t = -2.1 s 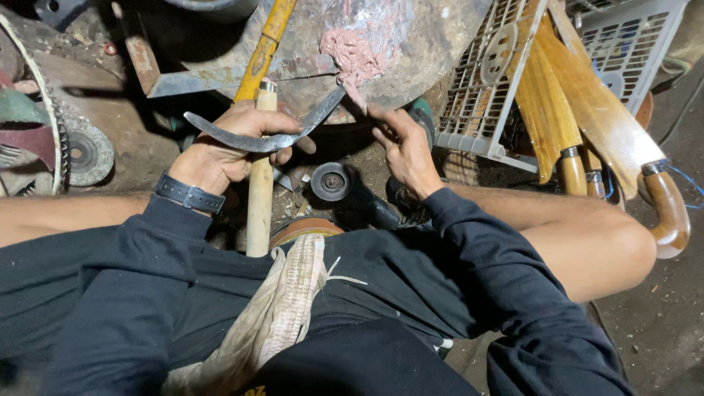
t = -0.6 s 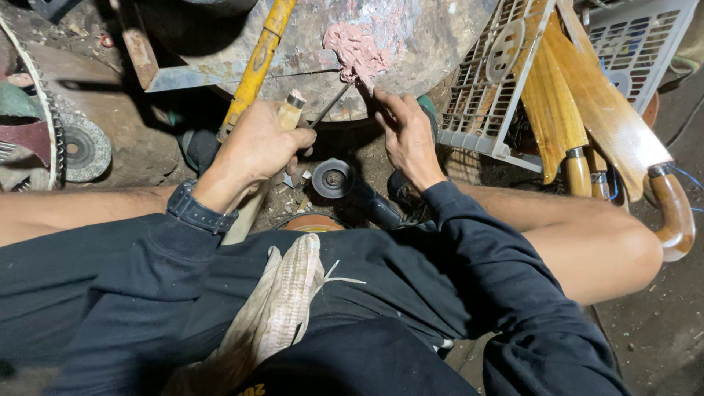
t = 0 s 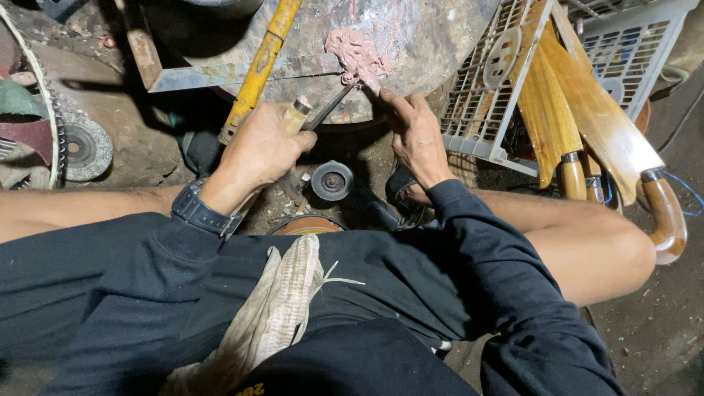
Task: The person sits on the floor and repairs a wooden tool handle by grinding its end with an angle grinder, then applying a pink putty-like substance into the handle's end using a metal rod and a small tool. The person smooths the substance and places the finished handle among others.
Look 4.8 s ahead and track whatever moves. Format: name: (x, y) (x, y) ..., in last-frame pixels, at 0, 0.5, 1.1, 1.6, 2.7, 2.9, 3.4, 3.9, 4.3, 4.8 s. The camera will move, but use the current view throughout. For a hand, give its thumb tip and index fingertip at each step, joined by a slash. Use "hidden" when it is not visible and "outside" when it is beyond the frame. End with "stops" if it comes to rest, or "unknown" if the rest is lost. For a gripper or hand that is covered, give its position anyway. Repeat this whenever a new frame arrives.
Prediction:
pale wooden tool handle: (267, 165) (283, 140) (284, 137) (282, 135) (264, 162) (265, 156) (215, 145) (251, 166) (243, 162) (244, 163)
curved steel sickle blade: (315, 121) (315, 122) (315, 123) (311, 123) (302, 126) (305, 124) (322, 118) (329, 114) stops
small flat putty spatula: (376, 88) (380, 92) (366, 98) (382, 93) (369, 100) (381, 107) (379, 99) (371, 109) (377, 98) (381, 100)
left hand: (308, 140)/(300, 140) (312, 143)/(302, 108) (308, 142)/(311, 112) (308, 140)/(306, 110) (309, 139)/(302, 123) (306, 141)/(302, 124) (302, 152)/(314, 136) (297, 154)/(319, 123) (296, 151)/(317, 130) (298, 156)/(319, 132)
right hand: (402, 124)/(386, 92) (386, 114)/(387, 93) (376, 124)/(375, 101) (391, 116)/(389, 92) (379, 115)/(374, 98) (395, 120)/(389, 110) (394, 109)/(387, 100) (384, 125)/(374, 122) (388, 103)/(377, 100) (392, 108)/(382, 103)

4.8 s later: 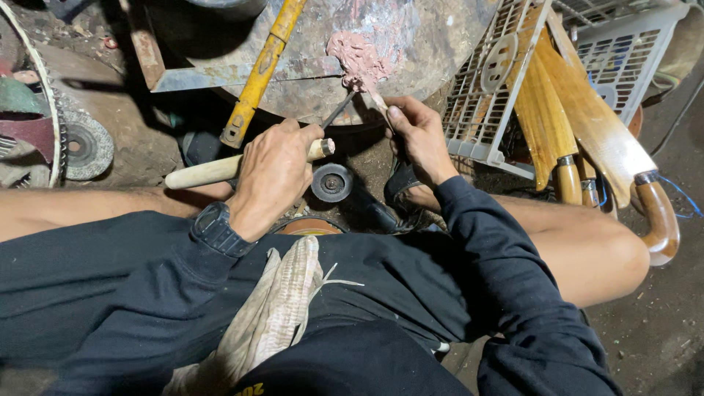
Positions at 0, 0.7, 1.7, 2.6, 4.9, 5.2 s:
pale wooden tool handle: (244, 166) (252, 151) (267, 60) (279, 99) (277, 35) (291, 42)
curved steel sickle blade: (331, 118) (297, 121) outside outside hidden hidden
small flat putty spatula: (380, 103) (408, 77) (393, 91) stops
left hand: (298, 159)/(319, 135) (305, 130)/(312, 108) (342, 63)/(327, 34) (367, 95)/(367, 83) unknown
right hand: (391, 111)/(381, 107) (434, 94)/(421, 72) (624, 31)/outside (577, 10)/(583, 4) (288, 157)/(300, 106) (312, 161)/(308, 125)

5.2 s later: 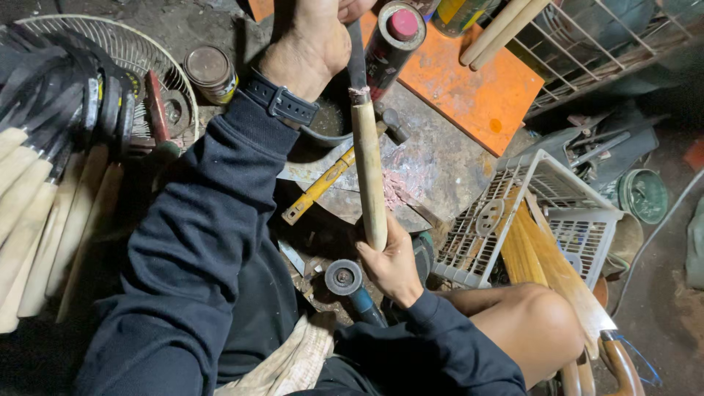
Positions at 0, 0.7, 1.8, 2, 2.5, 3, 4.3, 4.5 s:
pale wooden tool handle: (368, 171) (387, 186) (453, 202) (430, 203) (441, 195) (432, 175) (242, 145) (224, 151)
curved steel sickle blade: hidden (353, 12) (572, 107) (540, 112) (519, 129) hidden outside (217, 7)
round wire fan-guard tray of sickles: (79, 116) (79, 116) (79, 116) (79, 116) (79, 116) (79, 116) (105, 101) (109, 123)
right hand: (359, 246)/(363, 221) (436, 261)/(360, 236) (452, 169)/(455, 167) (429, 178)/(434, 173) (437, 174)/(443, 165) (438, 145)/(441, 149) (225, 131)/(218, 104) (218, 141)/(198, 112)

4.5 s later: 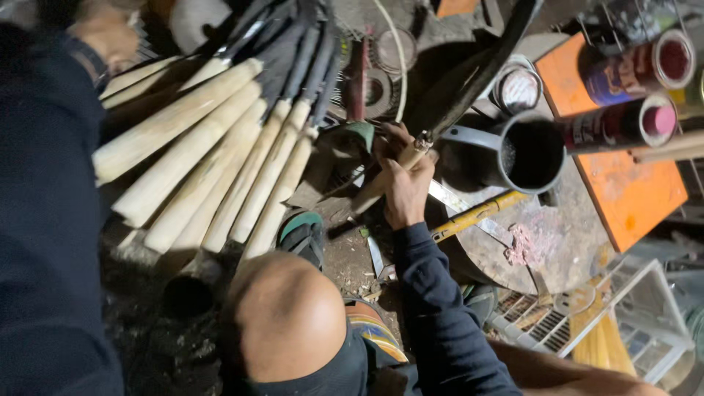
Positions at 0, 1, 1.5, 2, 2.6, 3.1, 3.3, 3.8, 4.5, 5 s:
pale wooden tool handle: (391, 176) (410, 162) (489, 186) (394, 211) (401, 169) (385, 170) (379, 136) (362, 151) (383, 202) outside
curved steel sickle blade: (489, 66) (450, 98) (504, 107) (578, 120) (563, 160) (536, 51) (412, 21) (381, 22) (423, 52) (629, 171)
round wire fan-guard tray of sickles: (280, 72) (267, 107) (282, 109) (291, 122) (278, 106) (252, 75) (244, 58) (258, 64) (250, 41) (250, 41)
left hand: (133, 10)/(123, 13) (314, 370)/(310, 359) (292, 366)/(290, 355) (290, 370)/(290, 356) (278, 372)/(280, 356) (141, 93)/(131, 83) (128, 58)/(116, 50) (143, 63)/(133, 54) (293, 71)/(287, 41) outside/(520, 40)
right hand: (391, 164)/(393, 130) (396, 145)/(402, 123) (527, 182)/(498, 162) (391, 167)/(401, 172) (373, 166)/(382, 157) (369, 157)/(378, 145) (358, 122)/(371, 102) (347, 134)/(362, 116) (355, 181)/(368, 172) (477, 341)/(469, 322)

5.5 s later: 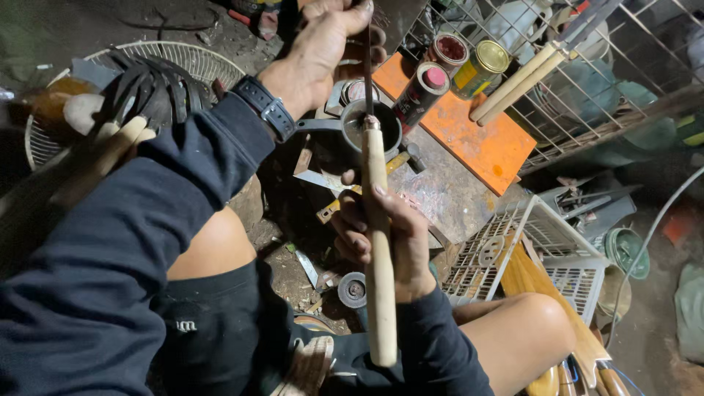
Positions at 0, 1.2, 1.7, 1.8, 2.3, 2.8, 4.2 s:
pale wooden tool handle: (378, 242) (424, 190) (394, 181) (386, 186) (386, 193) (402, 220) (413, 202)
curved steel sickle blade: (367, 55) (479, 81) (514, 126) (533, 150) (542, 160) (469, 126) (492, 161)
left hand: (368, 10)/(372, 28) (451, 189)/(440, 175) (422, 183)/(414, 171) (422, 194)/(421, 178) (413, 205)/(421, 180) (433, 209)/(428, 215) (430, 211)/(426, 207)
right hand: (380, 188)/(346, 177) (409, 202)/(426, 173) (489, 175)/(488, 172) (497, 164)/(493, 170) (502, 170)/(496, 180) (489, 181)/(476, 168) (443, 214)/(453, 191)

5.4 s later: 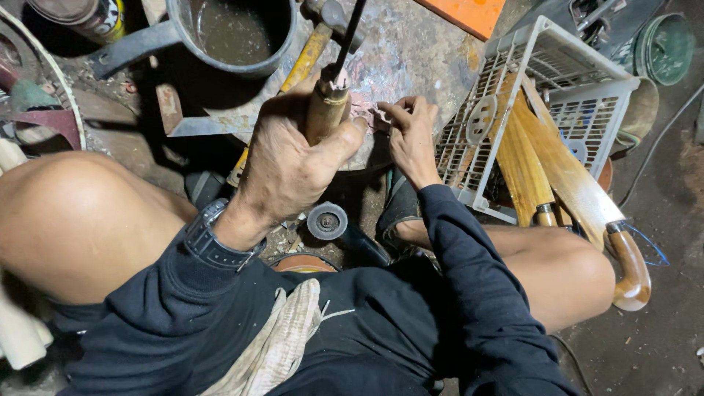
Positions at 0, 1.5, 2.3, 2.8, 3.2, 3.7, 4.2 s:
pale wooden tool handle: (324, 116) (246, 100) (341, 116) (353, 125) (352, 129) stops
curved steel sickle blade: (353, 27) outside outside outside outside outside outside
left hand: (358, 125)/(344, 137) (285, 100)/(270, 62) (367, 130)/(371, 88) (358, 136)/(373, 95) (384, 138)/(382, 112) (367, 145)/(374, 111) (377, 149)/(378, 116)
right hand: (402, 132)/(382, 105) outside (388, 151)/(380, 84) (377, 143)/(398, 92) (418, 131)/(429, 85) (382, 151)/(380, 108) (433, 143)/(428, 92)

